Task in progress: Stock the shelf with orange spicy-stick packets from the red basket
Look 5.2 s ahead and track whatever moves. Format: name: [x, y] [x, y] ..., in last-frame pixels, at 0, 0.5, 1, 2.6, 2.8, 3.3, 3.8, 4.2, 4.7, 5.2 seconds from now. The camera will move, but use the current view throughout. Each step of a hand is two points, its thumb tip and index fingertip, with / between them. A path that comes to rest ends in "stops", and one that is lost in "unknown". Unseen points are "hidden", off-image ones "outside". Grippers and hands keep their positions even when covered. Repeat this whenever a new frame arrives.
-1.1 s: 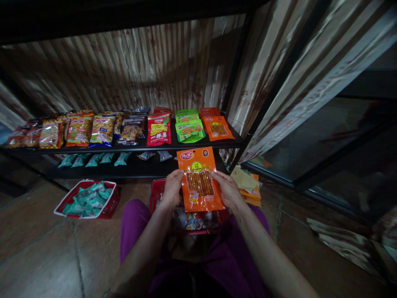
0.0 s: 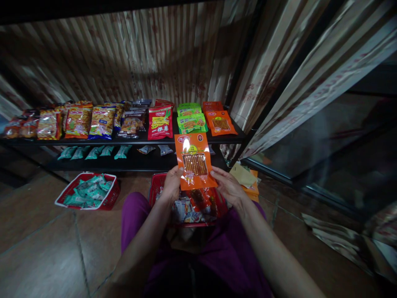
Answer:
orange spicy-stick packet: [195, 162] [194, 159] [197, 156] [198, 164] [199, 164] [202, 162] [208, 164] [212, 165] [206, 171] [204, 172]
left hand: [187, 167]/[187, 167] [185, 164]/[186, 165] [190, 176]/[191, 163] [195, 187]/[194, 170] [195, 186]/[194, 170] [201, 187]/[200, 170] [212, 198]/[210, 175] [208, 190]/[210, 173] [195, 169]/[194, 168] [193, 167]/[192, 168]
right hand: [209, 173]/[209, 168] [208, 178]/[207, 170] [209, 176]/[210, 168] [212, 175]/[217, 159] [213, 176]/[213, 160] [202, 175]/[209, 161] [210, 173]/[205, 171] [218, 168]/[215, 168] [215, 173]/[211, 173] [213, 175]/[209, 174]

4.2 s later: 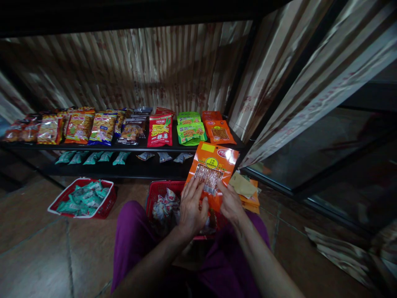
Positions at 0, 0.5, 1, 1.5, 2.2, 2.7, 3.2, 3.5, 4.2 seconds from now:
orange spicy-stick packet: [210, 175] [205, 181] [203, 182] [202, 182] [199, 185] [199, 186] [201, 183] [205, 179] [201, 175]
left hand: [207, 201]/[209, 184] [194, 178]/[192, 177] [191, 177]/[190, 177] [189, 177]/[187, 177] [187, 168]/[185, 166] [187, 165]/[185, 163] [186, 167]/[185, 167] [191, 178]/[190, 176] [188, 181]/[188, 178]
right hand: [217, 178]/[214, 178] [213, 184]/[209, 183] [212, 185]/[208, 183] [211, 185]/[207, 183] [210, 188]/[207, 183] [210, 189]/[207, 183] [213, 183]/[213, 182] [216, 179]/[217, 179] [214, 188]/[211, 176]

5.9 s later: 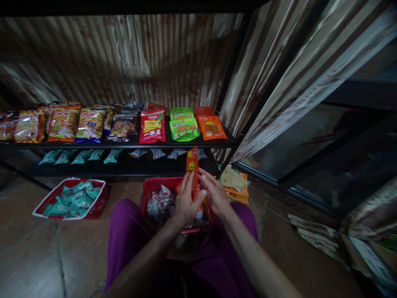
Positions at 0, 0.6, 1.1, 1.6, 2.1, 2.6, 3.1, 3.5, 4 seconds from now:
orange spicy-stick packet: [192, 175] [185, 177] [187, 174] [196, 175] [207, 176] [218, 162] [220, 139] [217, 131] [216, 128]
left hand: [202, 191]/[196, 174] [177, 179]/[174, 174] [179, 176]/[177, 172] [192, 183]/[190, 179] [206, 181]/[202, 180] [215, 168]/[213, 166] [214, 148]/[210, 139] [210, 141]/[209, 131] [209, 139]/[210, 132]

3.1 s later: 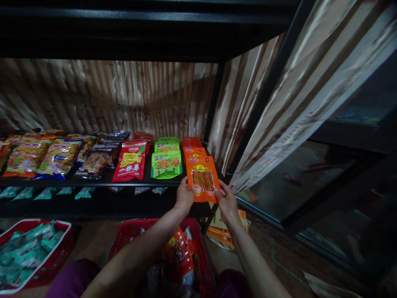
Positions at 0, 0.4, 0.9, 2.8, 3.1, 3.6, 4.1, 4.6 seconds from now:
orange spicy-stick packet: [202, 179] [201, 168] [199, 164] stops
left hand: [195, 190]/[192, 177] [192, 179]/[191, 167] [191, 176]/[193, 168] [222, 205]/[217, 189] [208, 189]/[205, 177] [206, 185]/[203, 173] stops
right hand: [214, 189]/[216, 181] [213, 174]/[210, 170] [212, 170]/[208, 164] [210, 172]/[207, 166] [201, 163]/[199, 159] [188, 162]/[190, 156] stops

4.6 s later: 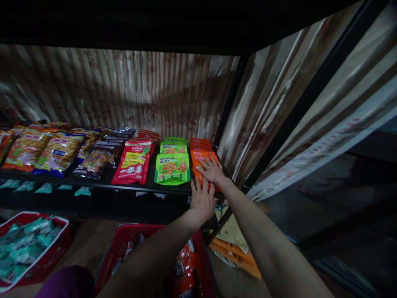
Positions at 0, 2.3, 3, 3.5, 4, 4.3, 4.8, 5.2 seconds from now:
orange spicy-stick packet: [185, 263] [170, 264] [167, 291] [158, 285] [163, 288] [155, 291] outside outside
left hand: [216, 199]/[212, 183] [169, 264]/[170, 265] [155, 275]/[155, 273] [147, 264]/[151, 260] [152, 245]/[152, 252] [153, 234]/[152, 240] [148, 236]/[148, 242] [147, 242]/[147, 246]
right hand: [197, 168]/[199, 160] [183, 269]/[178, 262] [176, 257]/[173, 258] [180, 238]/[176, 243] [184, 242]/[181, 241] [188, 232]/[187, 228] [189, 239]/[188, 233] [188, 238]/[188, 234]

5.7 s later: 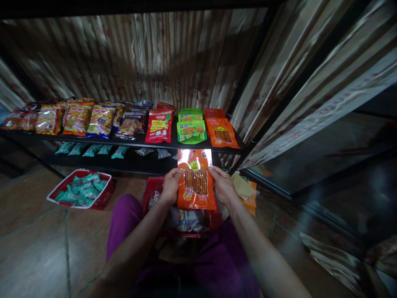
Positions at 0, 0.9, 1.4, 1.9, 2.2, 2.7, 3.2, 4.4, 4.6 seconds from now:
orange spicy-stick packet: [195, 180] [197, 175] [195, 170] [196, 166] [200, 162] [197, 161] [198, 161] [198, 196] [202, 198]
left hand: [185, 170]/[183, 174] [188, 175]/[187, 176] [185, 169]/[184, 170] [186, 166]/[185, 165] [190, 177]/[191, 172] [187, 177]/[188, 171] [188, 178]/[188, 173] [199, 163]/[199, 162] [200, 163]/[199, 167]
right hand: [208, 168]/[207, 168] [208, 166]/[210, 166] [205, 172]/[204, 170] [208, 178]/[207, 174] [211, 175]/[210, 170] [208, 185]/[209, 164] [210, 186]/[211, 162] [207, 181]/[206, 183] [209, 181]/[206, 181]

